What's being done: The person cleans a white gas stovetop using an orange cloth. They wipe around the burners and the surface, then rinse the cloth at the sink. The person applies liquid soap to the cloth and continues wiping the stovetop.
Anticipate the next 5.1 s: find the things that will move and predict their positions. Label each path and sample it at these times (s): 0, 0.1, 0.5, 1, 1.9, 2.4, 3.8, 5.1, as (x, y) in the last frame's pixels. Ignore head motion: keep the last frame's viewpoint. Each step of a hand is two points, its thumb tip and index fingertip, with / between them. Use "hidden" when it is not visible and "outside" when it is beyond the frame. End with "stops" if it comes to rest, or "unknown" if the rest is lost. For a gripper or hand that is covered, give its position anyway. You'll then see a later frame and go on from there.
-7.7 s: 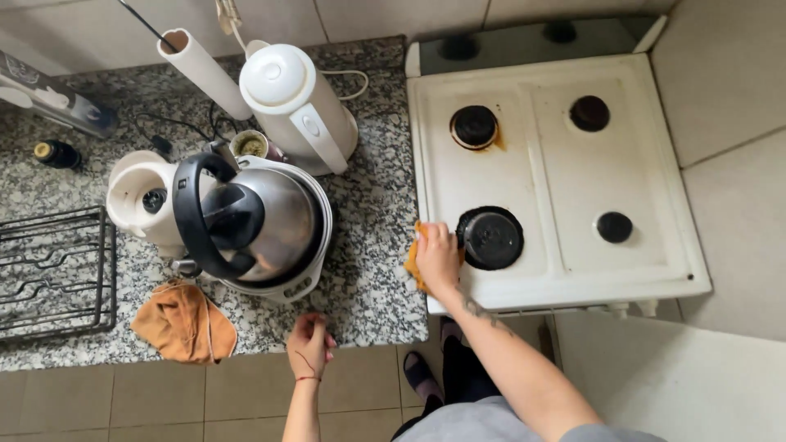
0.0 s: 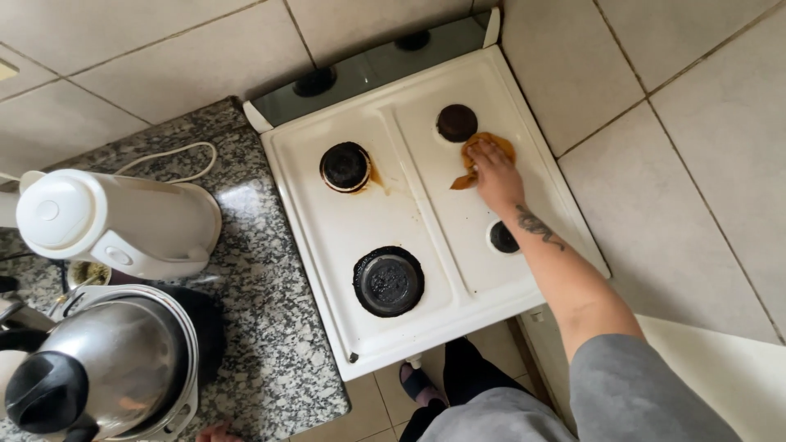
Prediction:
orange cleaning cloth: (484, 157) (495, 145) (428, 184) (449, 270) (470, 218) (533, 252) (404, 353) (371, 174)
right hand: (478, 166)/(469, 151) (492, 156)/(482, 148) (427, 171)/(438, 151) (449, 275)/(451, 248) (488, 228)/(467, 239) (539, 272)/(528, 246) (402, 367)/(403, 350) (376, 169)/(370, 172)

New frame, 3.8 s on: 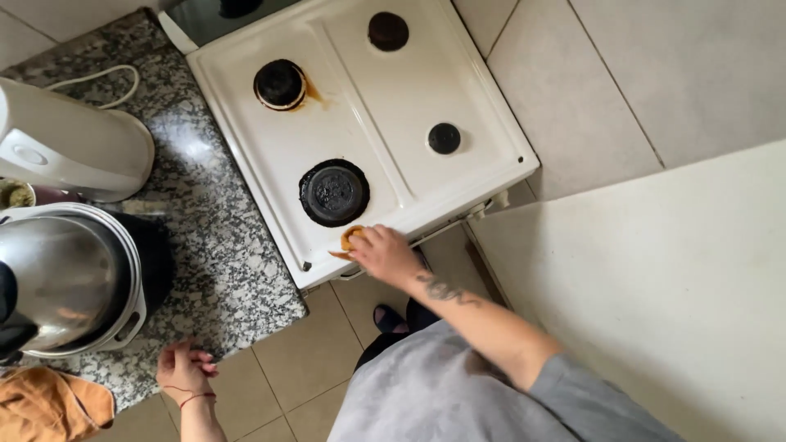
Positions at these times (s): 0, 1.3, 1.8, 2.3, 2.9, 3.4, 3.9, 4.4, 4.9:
orange cleaning cloth: (351, 242) (308, 85) (256, 34) (304, 114) (248, 30) (221, 37) (239, 171) (230, 130) (245, 139)
right hand: (351, 253)/(351, 240) (311, 79)/(306, 83) (282, 53)/(243, 53) (301, 131)/(284, 114) (258, 16)/(251, 10) (226, 33)/(228, 32) (252, 185)/(242, 180) (247, 152)/(223, 123) (259, 143)/(241, 129)

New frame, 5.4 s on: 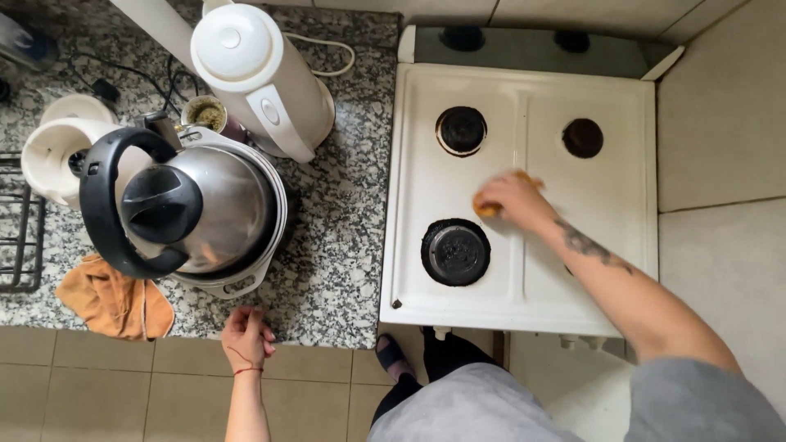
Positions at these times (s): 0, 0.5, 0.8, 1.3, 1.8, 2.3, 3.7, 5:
orange cleaning cloth: (497, 198) (507, 236) (486, 310) (485, 335) (404, 324) (402, 198) (442, 242) (419, 219)
left hand: (259, 306)/(260, 318) (257, 314)/(258, 320) (264, 341)/(267, 338) (275, 415)/(278, 409) (282, 412)/(284, 403) outside (251, 423)/(255, 414) (243, 429)/(247, 421)
right hand: (504, 214)/(481, 211) (513, 263)/(483, 242) (468, 318)/(462, 304) (471, 344)/(450, 335) (390, 329)/(386, 320) (392, 191)/(404, 172) (456, 242)/(460, 224) (390, 234)/(407, 215)

